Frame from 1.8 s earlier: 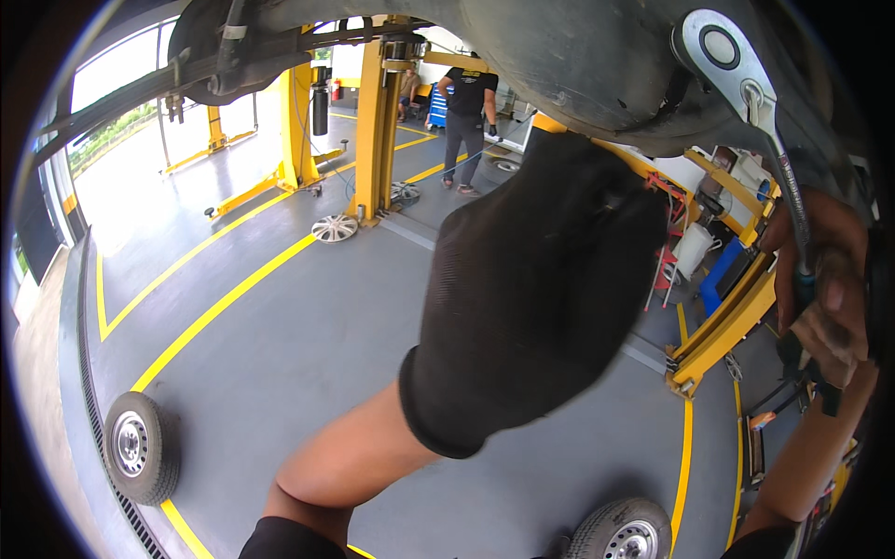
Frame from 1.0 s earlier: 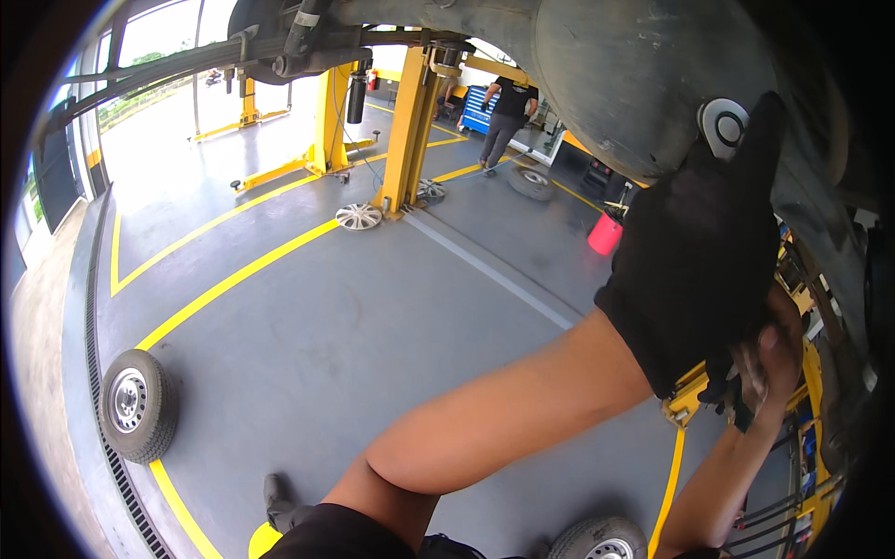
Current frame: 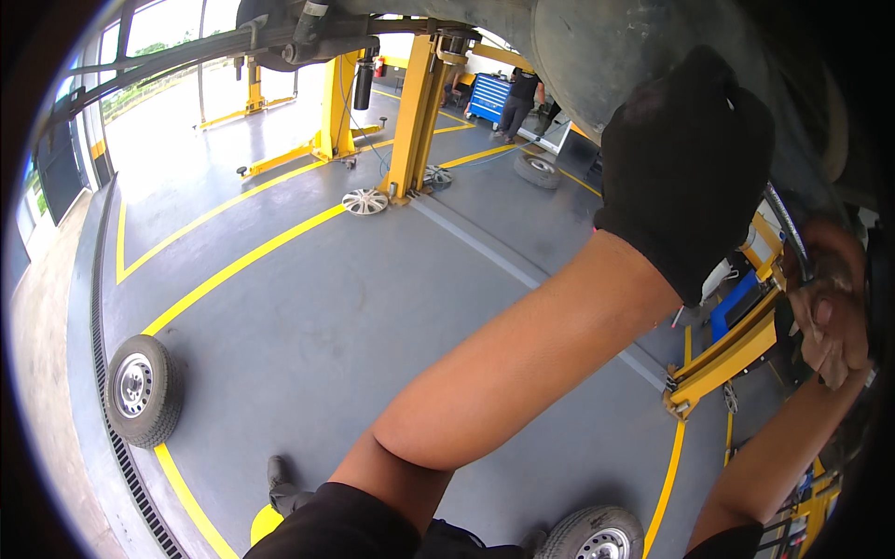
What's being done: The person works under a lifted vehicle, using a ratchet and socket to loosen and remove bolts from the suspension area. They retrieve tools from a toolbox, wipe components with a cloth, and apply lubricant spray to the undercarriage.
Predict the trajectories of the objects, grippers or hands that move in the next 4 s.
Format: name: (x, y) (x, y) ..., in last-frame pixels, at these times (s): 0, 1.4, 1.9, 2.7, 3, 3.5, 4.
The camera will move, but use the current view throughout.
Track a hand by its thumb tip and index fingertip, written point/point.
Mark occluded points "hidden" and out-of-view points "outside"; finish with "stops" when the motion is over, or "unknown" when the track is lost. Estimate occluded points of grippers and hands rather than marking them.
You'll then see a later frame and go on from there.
ratchet wrench with socket: (783, 217) (780, 172) (777, 176) (566, 432) (421, 435) (409, 458) (386, 486)
camouflage cloth rag: (819, 333) (850, 284) (834, 297) (742, 379) (741, 80) (658, 169) (604, 224)
left hand: (736, 114)/(725, 117) (753, 172)/(740, 110) (782, 141)/(763, 114) (446, 344)/(461, 312) (412, 398)/(415, 381) (398, 415)/(403, 398) (376, 445)/(380, 431)
right hand: (815, 295)/(804, 241) (849, 250)/(818, 197) (838, 262)/(809, 203) (754, 331)/(749, 299) (756, 116)/(773, 82) (666, 181)/(674, 156) (646, 189)/(627, 165)

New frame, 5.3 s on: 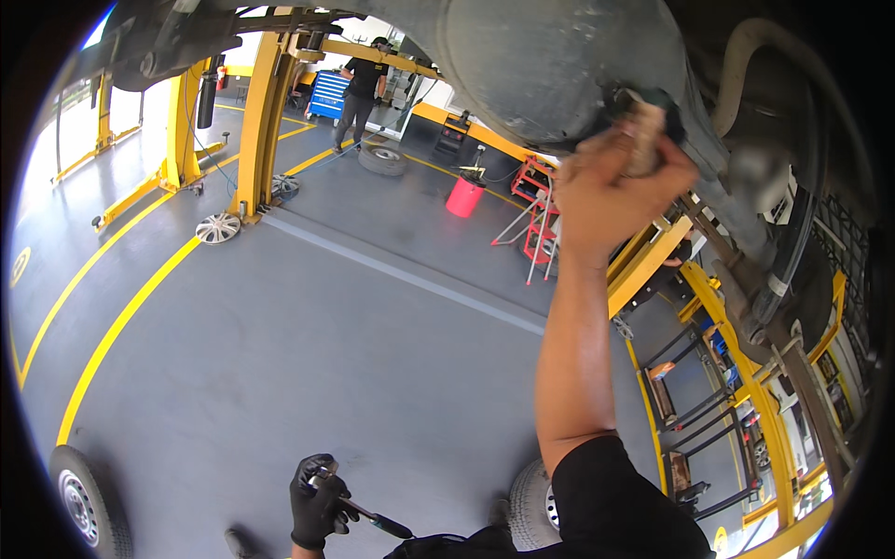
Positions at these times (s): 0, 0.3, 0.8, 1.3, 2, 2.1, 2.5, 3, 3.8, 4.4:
ratchet wrench with socket: (361, 511) (358, 528) (350, 557) (354, 549) outside (343, 558) (329, 541) (206, 528) (95, 298) (92, 195)
camouflage cloth rag: (643, 129) (485, 386) (378, 456) (364, 477) (402, 519) (388, 487) (289, 429) (301, 402) (168, 257) (192, 206)
left hand: (332, 475)/(328, 464) (319, 499)/(322, 493) (342, 551)/(338, 545) (344, 539)/(341, 535) (341, 536)/(345, 527) (334, 530)/(335, 525) (315, 507)/(312, 498) (190, 521)/(187, 516) (53, 364)/(56, 364) (100, 187)/(102, 187)
right hand: (625, 124)/(650, 132) (500, 374)/(485, 363) (380, 448)/(384, 442) (365, 462)/(362, 465) (394, 492)/(388, 504) (384, 463)/(369, 476) (279, 413)/(273, 420) (288, 397)/(298, 394) (166, 252)/(169, 255) (196, 200)/(198, 203)

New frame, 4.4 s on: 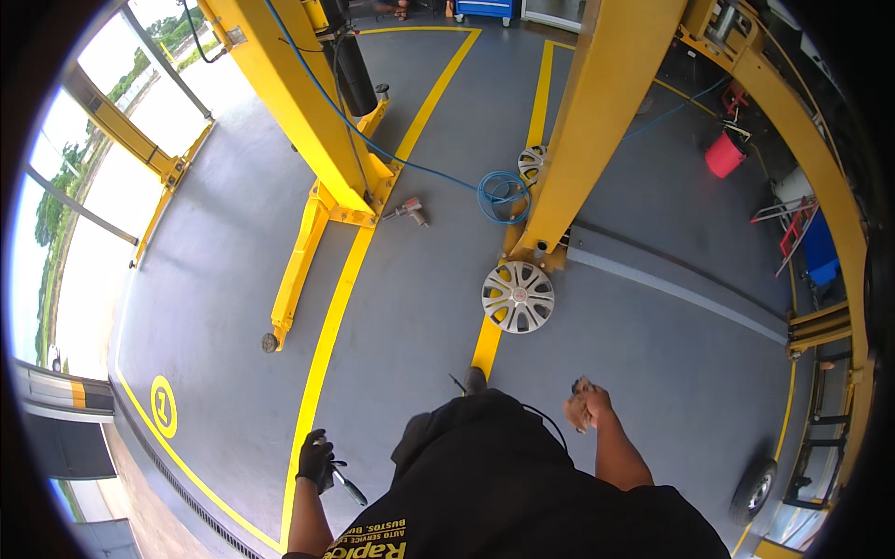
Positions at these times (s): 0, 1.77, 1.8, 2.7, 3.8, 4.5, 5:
ratchet wrench with socket: (341, 479) hidden hidden hidden outside outside outside
camouflage cloth rag: (579, 407) (519, 16) (519, 17) outside outside outside outside
left hand: (331, 447)/(325, 432) (441, 91)/(443, 92) (442, 87)/(445, 88) (481, 16)/(477, 18) outside outside outside
right hand: (580, 392)/(578, 387) (532, 0)/(517, 1) (532, 2)/(518, 3) outside outside outside outside

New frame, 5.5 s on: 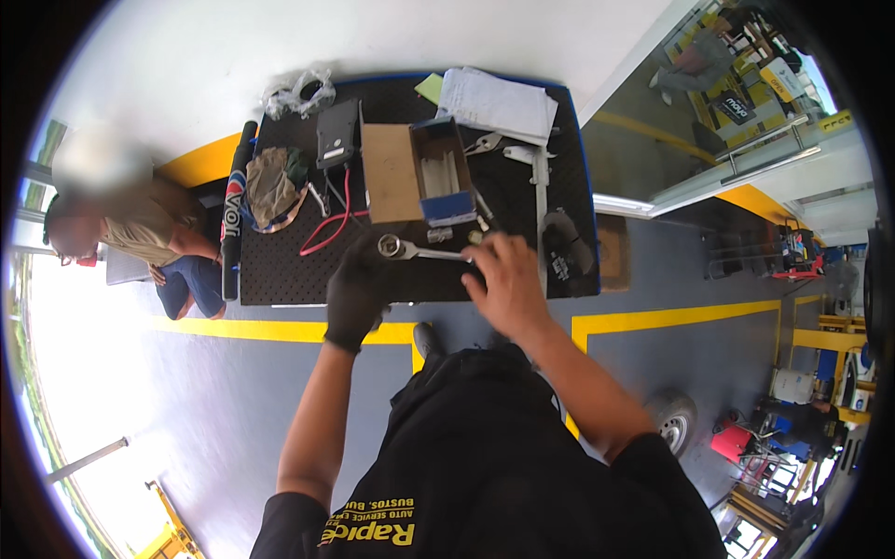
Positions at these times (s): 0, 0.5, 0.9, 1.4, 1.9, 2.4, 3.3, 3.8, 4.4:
ratchet wrench with socket: (436, 254) (456, 268) stops
left hand: (387, 271)/(381, 249) (507, 325)/(498, 286) (532, 336)/(534, 315) (517, 413)/(512, 395) (481, 407)/(479, 392) (506, 428)/(501, 419) (511, 459)/(513, 448) (505, 442)/(509, 435) (547, 449)/(561, 440)
right hand: (472, 277)/(471, 256) (522, 302)/(511, 287) (557, 336)/(548, 299) (530, 360)/(526, 331) (497, 431)/(499, 409) (537, 405)/(542, 398) (539, 434)/(529, 426) (509, 428)/(505, 433) (580, 420)/(578, 429)

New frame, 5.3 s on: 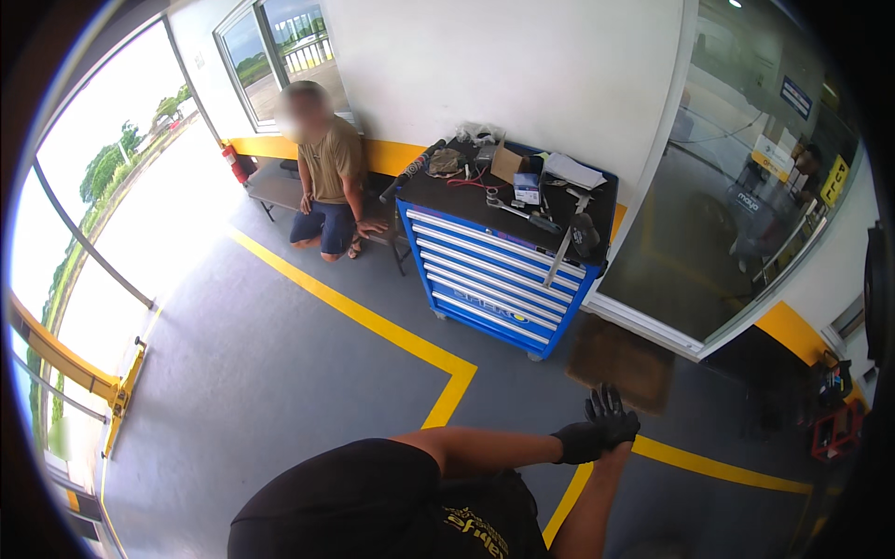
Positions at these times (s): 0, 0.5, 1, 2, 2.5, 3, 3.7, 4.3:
left hand: (607, 447)/(629, 428) (574, 419)/(594, 404) (590, 438)/(600, 428) (677, 482)/(682, 471) (618, 507)/(621, 502) outside outside outside
right hand: (638, 406)/(620, 388) (596, 387)/(587, 374) (649, 387)/(631, 365) (709, 426)/(709, 404) (704, 496)/(704, 457) unknown

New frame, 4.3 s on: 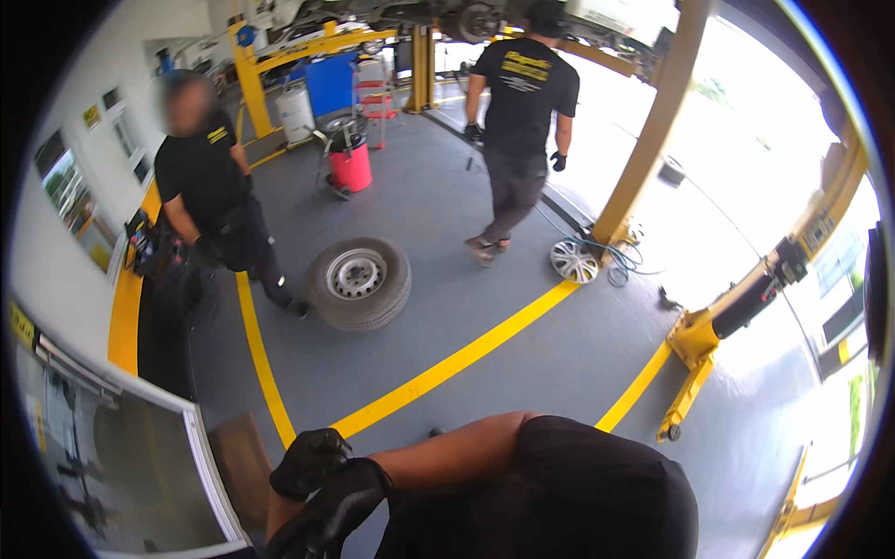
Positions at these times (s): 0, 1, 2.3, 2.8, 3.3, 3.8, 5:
camouflage cloth rag: hidden hidden outside (361, 348) (492, 198) (383, 191) (541, 191)
left hand: (323, 427)/(328, 419) outside outside (300, 356)/(319, 330) (447, 221)/(455, 222) (368, 209)/(383, 202) (524, 191)/(535, 197)
right hand: outside/(300, 557) outside (459, 469)/(455, 472) (527, 321)/(516, 281) (494, 217)/(485, 210) (396, 216)/(391, 200) (573, 197)/(568, 195)

